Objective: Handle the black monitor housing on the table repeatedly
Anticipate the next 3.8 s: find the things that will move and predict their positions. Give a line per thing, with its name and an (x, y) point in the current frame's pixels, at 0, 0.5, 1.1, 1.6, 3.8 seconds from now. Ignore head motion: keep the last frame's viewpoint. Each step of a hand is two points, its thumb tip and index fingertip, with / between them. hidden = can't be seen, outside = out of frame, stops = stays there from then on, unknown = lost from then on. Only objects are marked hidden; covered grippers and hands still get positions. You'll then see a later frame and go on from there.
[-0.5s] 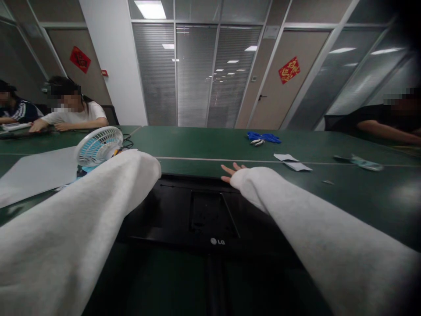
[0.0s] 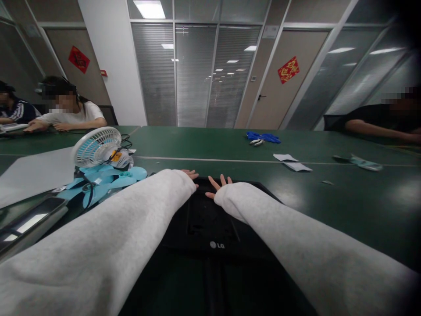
black monitor housing with stand: (210, 216) (210, 217) (211, 222) (208, 220) (328, 195)
black LG monitor bezel frame: (216, 245) (216, 245) (215, 253) (211, 252) (325, 200)
left hand: (196, 187)/(196, 176) (200, 188)/(197, 183) (200, 270)/(215, 246) (200, 277)/(216, 255) (190, 242)/(199, 242)
right hand: (206, 194)/(211, 178) (207, 207)/(206, 194) (210, 264)/(209, 230) (215, 266)/(211, 232) (304, 194)/(321, 198)

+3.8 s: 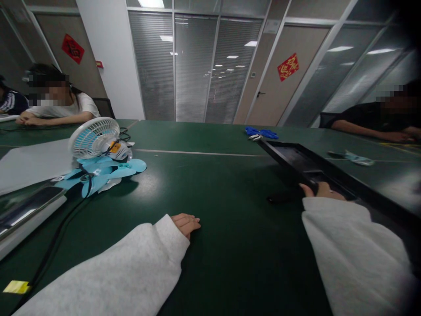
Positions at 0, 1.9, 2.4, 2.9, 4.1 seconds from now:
black monitor housing with stand: (326, 183) hidden (318, 179) hidden (209, 187)
black LG monitor bezel frame: (322, 188) hidden (320, 182) hidden (215, 194)
left hand: (192, 226)/(201, 226) (192, 224)/(201, 226) (192, 224)/(200, 226) (192, 225)/(201, 226) (196, 230)/(207, 215)

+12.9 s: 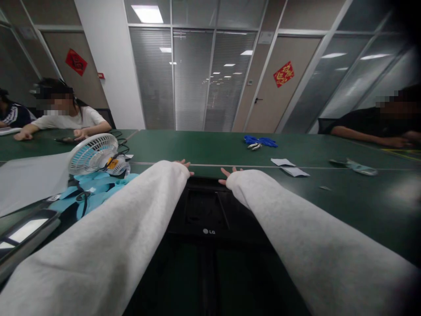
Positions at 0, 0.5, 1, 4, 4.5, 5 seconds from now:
black monitor housing with stand: (207, 207) (206, 208) (206, 213) (317, 203) (320, 205) (314, 210)
black LG monitor bezel frame: (209, 232) (209, 233) (209, 233) (321, 210) (313, 206) (304, 208)
left hand: (191, 174)/(188, 165) (193, 188)/(191, 178) (183, 194)/(186, 191) (163, 229)/(162, 225) stops
right hand: (218, 181)/(223, 169) (199, 192)/(201, 179) (211, 252)/(205, 225) (325, 218)/(350, 230) (304, 221)/(312, 209) (291, 223)/(289, 211)

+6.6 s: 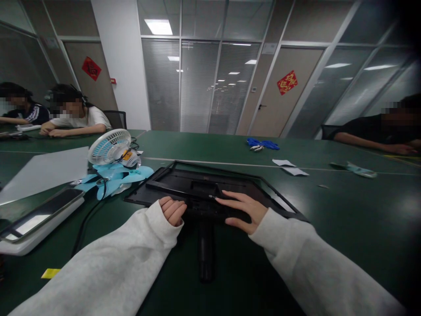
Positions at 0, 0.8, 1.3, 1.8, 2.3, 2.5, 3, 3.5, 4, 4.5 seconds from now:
black LG monitor bezel frame: (212, 197) (218, 202) (221, 204) (221, 203) (220, 202) (215, 204) (210, 205) (215, 203) (213, 204) (209, 205)
left hand: (178, 214)/(189, 208) (183, 214)/(199, 206) (185, 214)/(201, 207) (184, 213)/(201, 208) (184, 212)/(200, 208) (186, 211)/(201, 209) stops
right hand: (227, 220)/(219, 201) (234, 213)/(242, 207) (239, 212)/(245, 208) (240, 211)/(242, 201) (238, 212)/(238, 201) (235, 213)/(234, 202) (232, 215)/(231, 205) (234, 212)/(235, 203) (234, 212)/(234, 203) (229, 213)/(229, 203)

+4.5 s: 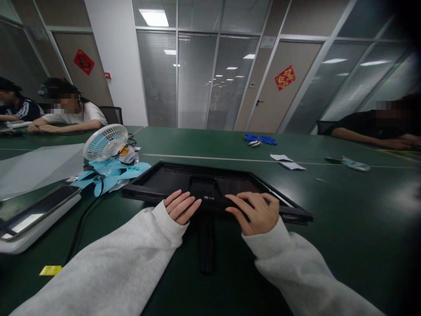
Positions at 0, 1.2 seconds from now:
right hand: (230, 205)/(229, 196) (226, 212)/(221, 198)

